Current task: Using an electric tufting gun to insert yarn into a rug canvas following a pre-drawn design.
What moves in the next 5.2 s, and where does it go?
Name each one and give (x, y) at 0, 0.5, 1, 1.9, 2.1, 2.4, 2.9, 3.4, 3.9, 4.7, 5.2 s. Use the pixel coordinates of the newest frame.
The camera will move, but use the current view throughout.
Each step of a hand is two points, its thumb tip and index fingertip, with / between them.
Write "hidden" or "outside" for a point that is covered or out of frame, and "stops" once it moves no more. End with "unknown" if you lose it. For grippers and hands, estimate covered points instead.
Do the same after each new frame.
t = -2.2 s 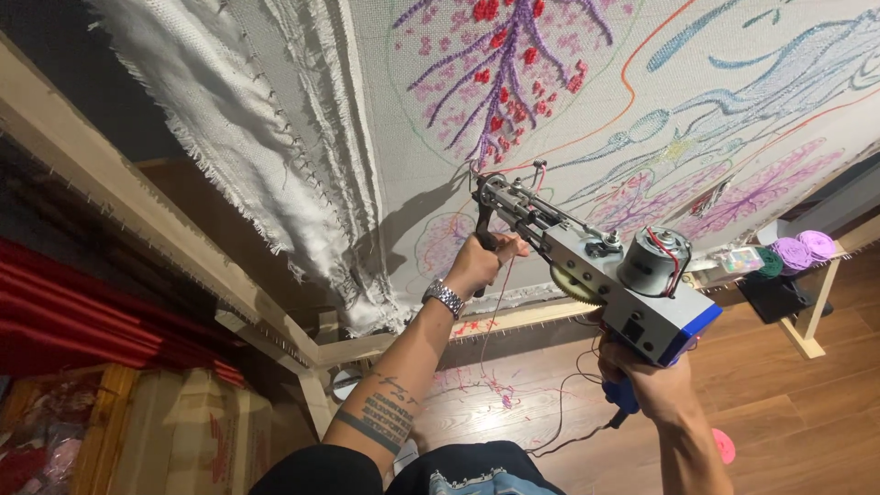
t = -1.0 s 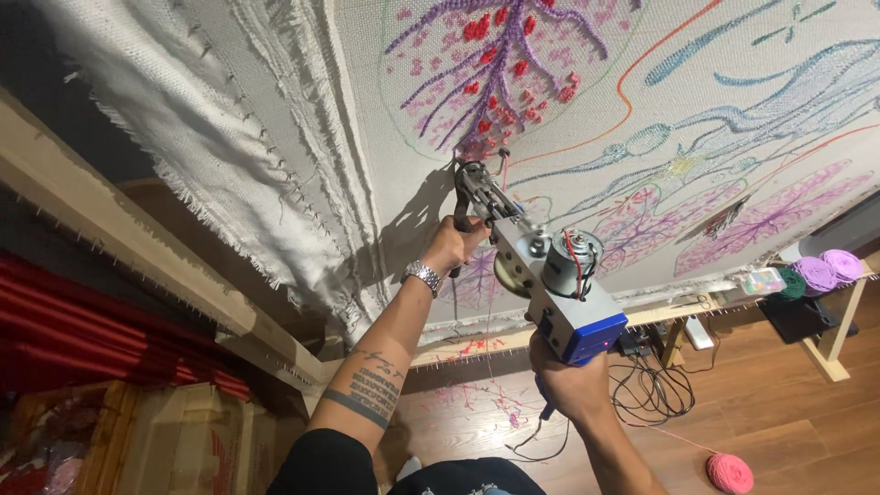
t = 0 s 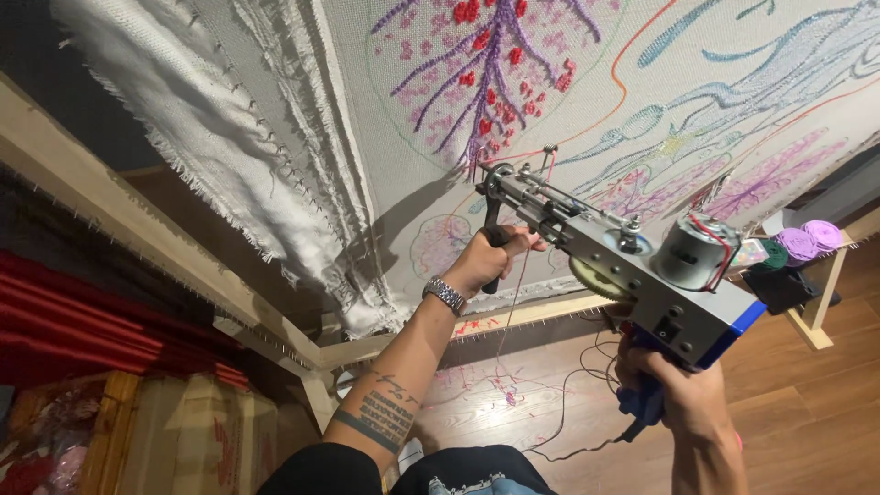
silver and blue electric tufting gun: (627, 267) (631, 269) (608, 261) (527, 241) (531, 239) (544, 234) (615, 252) (662, 268) (675, 272) (605, 266) (597, 263)
left hand: (530, 238)/(535, 238) (535, 252)/(540, 258) (522, 254)/(525, 260) (468, 206)/(469, 206) (476, 205)/(475, 203) (487, 210)/(484, 206) (531, 230)/(528, 232) (553, 233)/(545, 245) (559, 229)/(560, 230) (526, 253)/(526, 256) (519, 243)/(519, 252)
right hand: (638, 360)/(631, 323) (642, 366)/(637, 331) (620, 353)/(607, 313) (530, 316)/(537, 294) (533, 310)/(532, 290) (541, 315)/(539, 290) (630, 347)/(631, 313) (673, 366)/(673, 324) (680, 374)/(682, 342) (622, 358)/(606, 315) (603, 353)/(589, 313)

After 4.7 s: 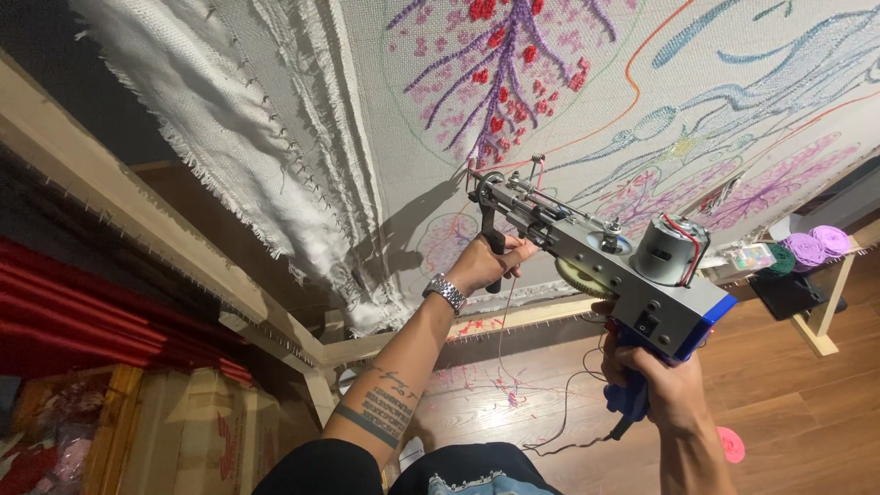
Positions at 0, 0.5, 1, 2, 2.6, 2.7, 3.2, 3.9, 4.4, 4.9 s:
silver and blue electric tufting gun: (608, 267) (600, 264) (539, 250) (531, 245) (553, 251) (576, 254) (658, 279) (711, 278) (709, 290) (708, 295)
left hand: (530, 252)/(529, 256) (523, 242)/(523, 251) (467, 207)/(456, 229) (472, 201)/(465, 220) (487, 205)/(483, 214) (504, 217)/(498, 213) (552, 240)/(544, 224) (559, 238)/(565, 215) (458, 168)/(461, 165) (475, 177)/(466, 168)
right hand: (624, 359)/(608, 316) (604, 354)/(591, 313) (510, 321)/(506, 293) (527, 319)/(531, 311) (545, 327)/(554, 306) (567, 340)/(573, 321) (658, 375)/(649, 338) (717, 392)/(694, 340) (719, 398)/(705, 351) (717, 400)/(703, 351)

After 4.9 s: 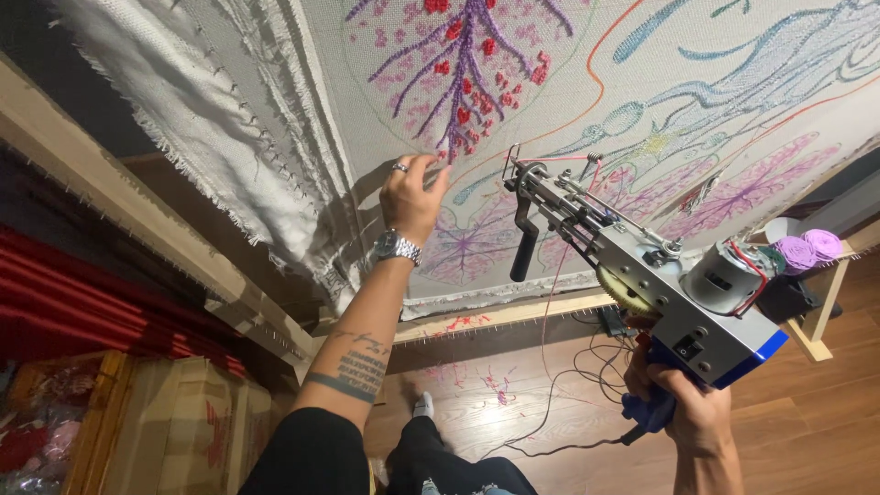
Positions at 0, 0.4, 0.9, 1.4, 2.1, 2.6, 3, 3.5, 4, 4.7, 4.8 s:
silver and blue electric tufting gun: (650, 278) (649, 276) (632, 276) (628, 278) (617, 274) (622, 278) (615, 274) (614, 273) (622, 276) (631, 270) (628, 267)
left hand: (443, 169)/(434, 160) (436, 165)/(434, 163) (439, 180)/(429, 173) (433, 163)/(433, 161) (440, 168)/(438, 161) (434, 164)/(433, 161) (428, 200)/(427, 202) (448, 196)/(445, 195) (440, 144)/(439, 138) (502, 261)/(500, 229) (520, 268)/(517, 232)
right hand: (655, 376)/(645, 331) (654, 376)/(645, 334) (639, 373)/(630, 332) (640, 376)/(631, 341) (634, 375)/(623, 335) (636, 380)/(624, 337) (631, 373)/(616, 335) (633, 376)/(621, 337) (639, 380)/(629, 338) (650, 368)/(643, 333) (649, 365)/(640, 327)

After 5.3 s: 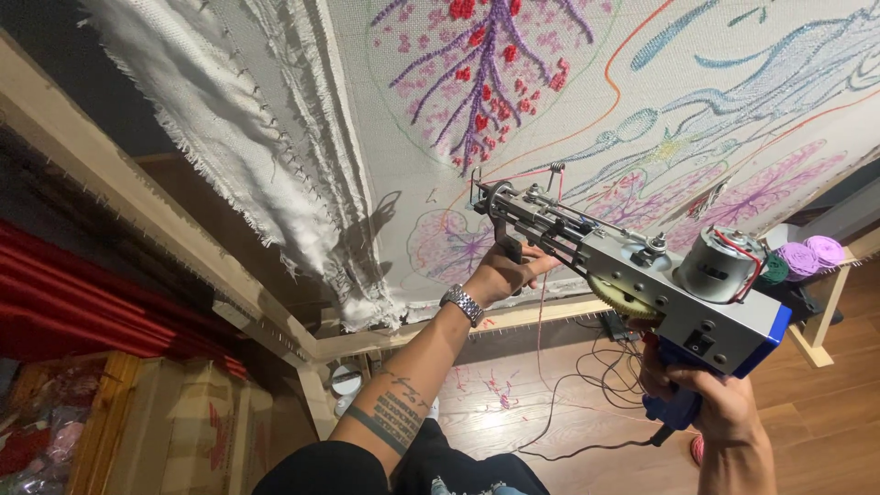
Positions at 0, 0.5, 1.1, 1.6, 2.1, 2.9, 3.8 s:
silver and blue electric tufting gun: (649, 276) (636, 269) (596, 252) (580, 239) (528, 234) (510, 234) (501, 232)
left hand: (554, 265)/(549, 267) (540, 267)/(537, 268) (517, 243)/(509, 235) (506, 234)/(500, 227) (475, 210)/(473, 205) (472, 200)/(468, 201) (444, 194)/(439, 204)
right hand: (676, 379)/(664, 342) (665, 371)/(644, 326) (617, 349)/(604, 303) (599, 337)/(583, 285) (521, 307)/(528, 300) (530, 304)/(543, 273) (518, 306)/(517, 257)

